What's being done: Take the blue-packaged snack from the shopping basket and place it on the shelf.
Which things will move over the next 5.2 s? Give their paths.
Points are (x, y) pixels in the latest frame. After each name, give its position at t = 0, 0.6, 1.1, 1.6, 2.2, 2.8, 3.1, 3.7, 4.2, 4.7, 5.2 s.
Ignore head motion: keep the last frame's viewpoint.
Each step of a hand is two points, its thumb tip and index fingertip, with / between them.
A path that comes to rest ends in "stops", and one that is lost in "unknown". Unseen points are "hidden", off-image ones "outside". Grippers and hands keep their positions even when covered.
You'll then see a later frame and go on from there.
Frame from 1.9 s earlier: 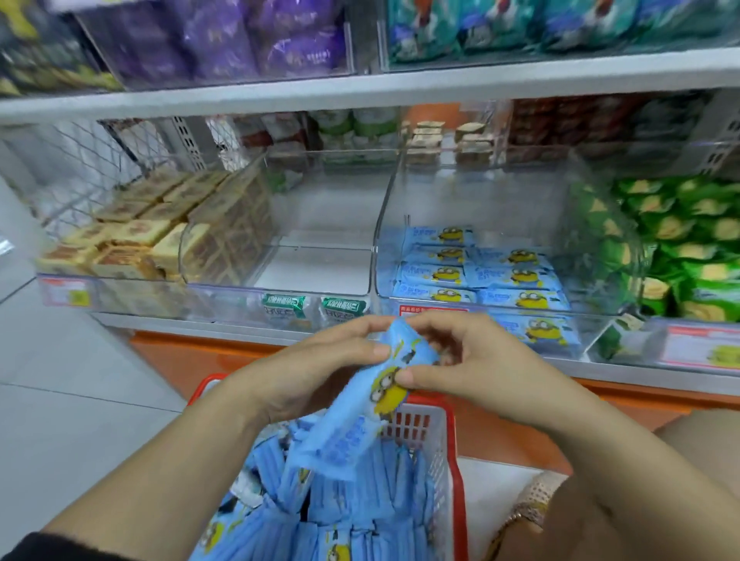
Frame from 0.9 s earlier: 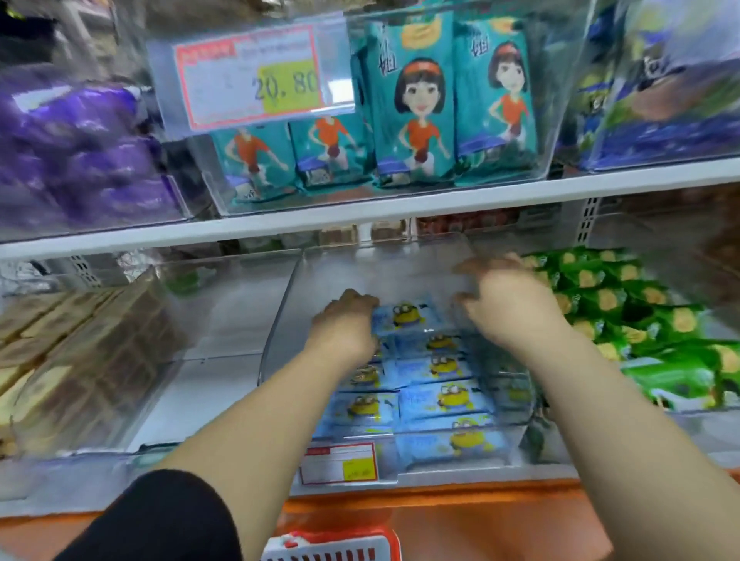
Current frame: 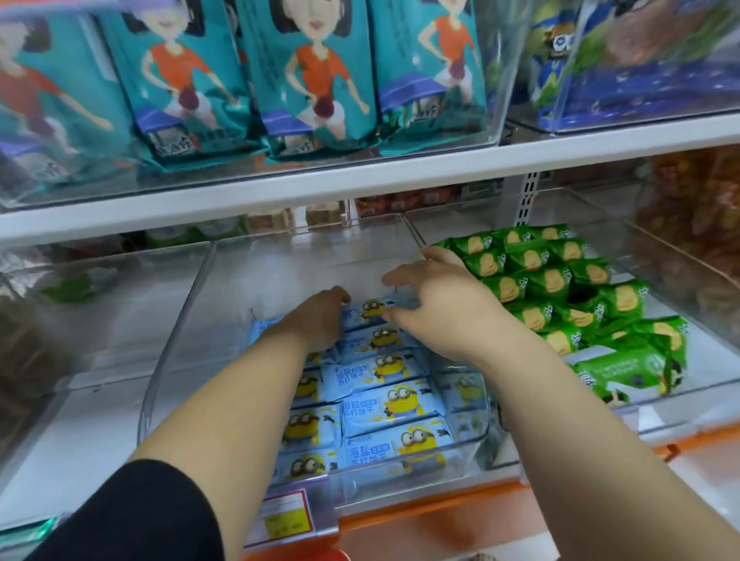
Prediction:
blue Minion snack packet: hidden hidden hidden hidden outside outside outside outside (257, 422) (276, 457) (276, 450)
left hand: (340, 328)/(346, 304) (347, 330)/(357, 314) (339, 340)/(344, 315) outside outside outside outside outside (155, 559)/(177, 464) outside/(198, 460) (185, 560)/(198, 458)
right hand: (381, 306)/(382, 272) (388, 309)/(382, 270) (390, 303)/(384, 286) outside outside outside outside outside (291, 445)/(281, 407) (285, 456)/(282, 463) (290, 464)/(281, 467)

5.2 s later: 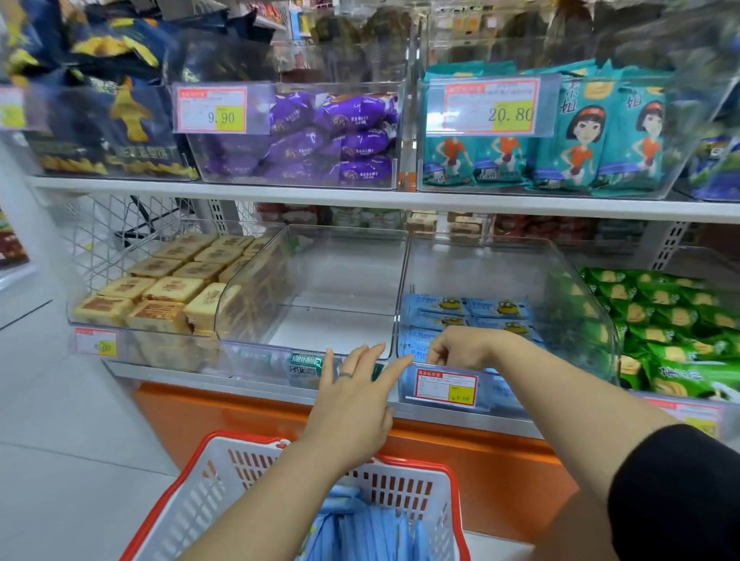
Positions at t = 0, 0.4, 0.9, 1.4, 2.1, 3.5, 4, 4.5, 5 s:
blue Minion snack packet: outside outside outside outside (346, 496) (523, 395) (531, 393) stops
left hand: (389, 399)/(409, 344) (391, 386)/(410, 337) outside/(320, 549) outside (316, 458)/(330, 455) (456, 403)/(460, 353) (452, 398)/(464, 356) (302, 545)/(309, 531) outside
right hand: (435, 384)/(430, 382) (418, 349)/(412, 346) (388, 546)/(376, 544) outside (362, 478)/(372, 465) (520, 395)/(523, 396) (492, 351)/(494, 358) (377, 524)/(372, 519) outside/(353, 560)

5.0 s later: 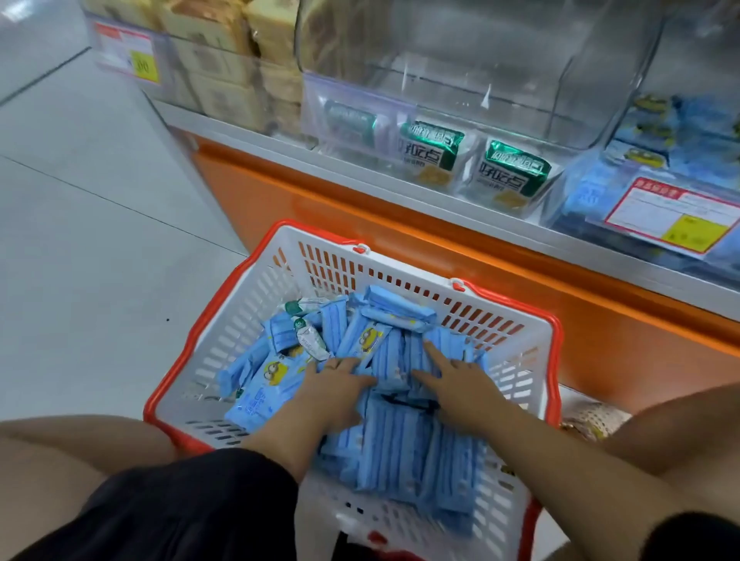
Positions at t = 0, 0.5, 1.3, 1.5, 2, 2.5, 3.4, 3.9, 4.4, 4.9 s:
blue Minion snack packet: (432, 359) (442, 350) outside outside (722, 187) (716, 207) outside stops
blue Minion snack packet: (394, 319) (394, 319) (394, 319) (394, 319) (394, 319) (394, 319) (394, 319) (394, 319) (391, 321) (411, 268)
left hand: (360, 418)/(376, 378) (385, 395)/(387, 356) (706, 159)/(686, 129) outside (664, 185)/(657, 178) (664, 185)/(661, 175) (464, 290)/(482, 278) (358, 371)/(366, 351) (363, 392)/(366, 367) (347, 265)/(362, 266)
right hand: (442, 405)/(412, 366) (456, 351)/(445, 342) (727, 117)/outside outside outside/(730, 178) outside/(713, 190) (558, 295)/(529, 284) (445, 346)/(427, 340) (422, 357)/(406, 336) (465, 349)/(439, 308)

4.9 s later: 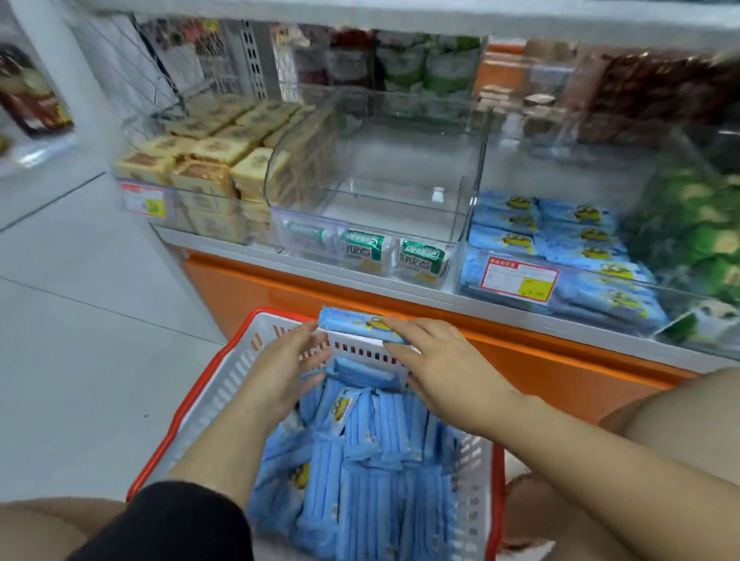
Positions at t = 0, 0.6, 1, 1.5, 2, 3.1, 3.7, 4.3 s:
blue Minion snack packet: (362, 325) (459, 229) (534, 193) (501, 233) (503, 239) (520, 234) stops
blue Minion snack packet: (338, 411) (338, 411) (338, 411) (338, 411) (338, 411) (338, 411) (341, 403) (379, 386)
left hand: (313, 329)/(326, 329) (425, 222)/(437, 201) (470, 228)/(487, 193) (465, 253)/(484, 226) (466, 259)/(483, 227) (337, 402)/(350, 391) (342, 416)/(336, 405) (385, 411)/(382, 377)
right hand: (418, 391)/(393, 357) (470, 277)/(497, 245) (541, 224)/(557, 204) (516, 257)/(514, 244) (507, 252)/(483, 253) (431, 383)/(416, 379) (399, 420)/(392, 410) (399, 377)/(403, 350)

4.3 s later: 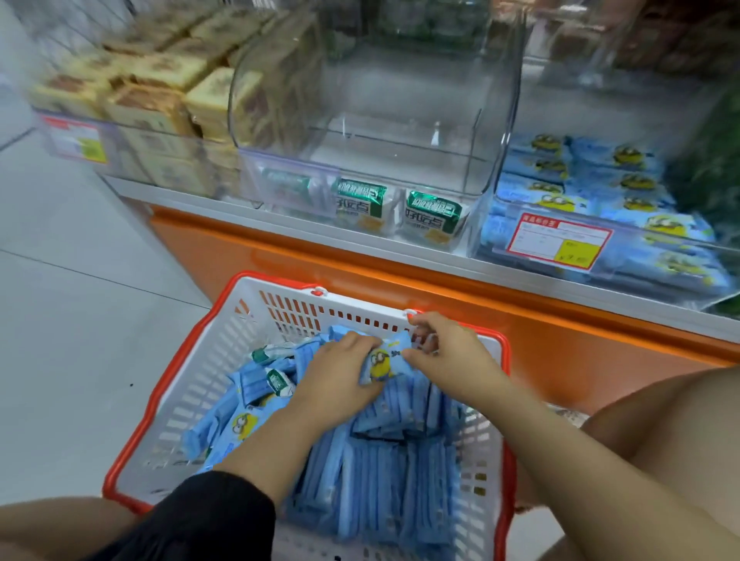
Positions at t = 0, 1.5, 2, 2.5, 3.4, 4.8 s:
blue Minion snack packet: (379, 361) (646, 179) (650, 193) (653, 187) stops
left hand: (386, 386)/(382, 349) (608, 205)/(614, 185) (613, 210)/(618, 201) (631, 180)/(645, 167) (320, 395)/(331, 374) (363, 277)/(364, 264)
right hand: (402, 352)/(407, 320) outside outside outside (404, 377)/(393, 367) (434, 269)/(439, 241)

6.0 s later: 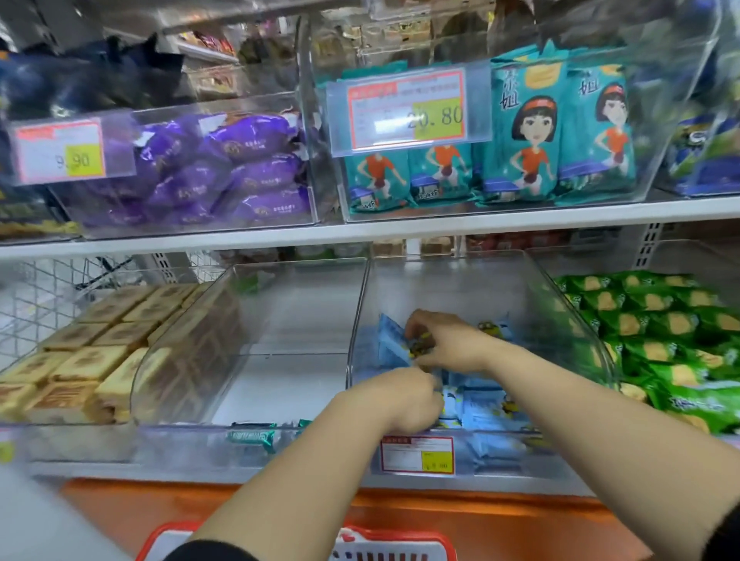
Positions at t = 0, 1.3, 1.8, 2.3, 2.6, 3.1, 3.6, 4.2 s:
blue Minion snack packet: (405, 342) (416, 359) (416, 359) (416, 359) (416, 359) (416, 359) hidden hidden
blue Minion snack packet: hidden hidden hidden outside outside outside (353, 458) (406, 338)
left hand: (431, 391)/(424, 397) (422, 392)/(438, 374) outside outside outside outside (321, 390)/(367, 441) (368, 354)/(369, 327)
right hand: (416, 370)/(410, 342) (452, 398)/(439, 393) outside outside outside outside (380, 486)/(361, 419) (417, 347)/(415, 327)

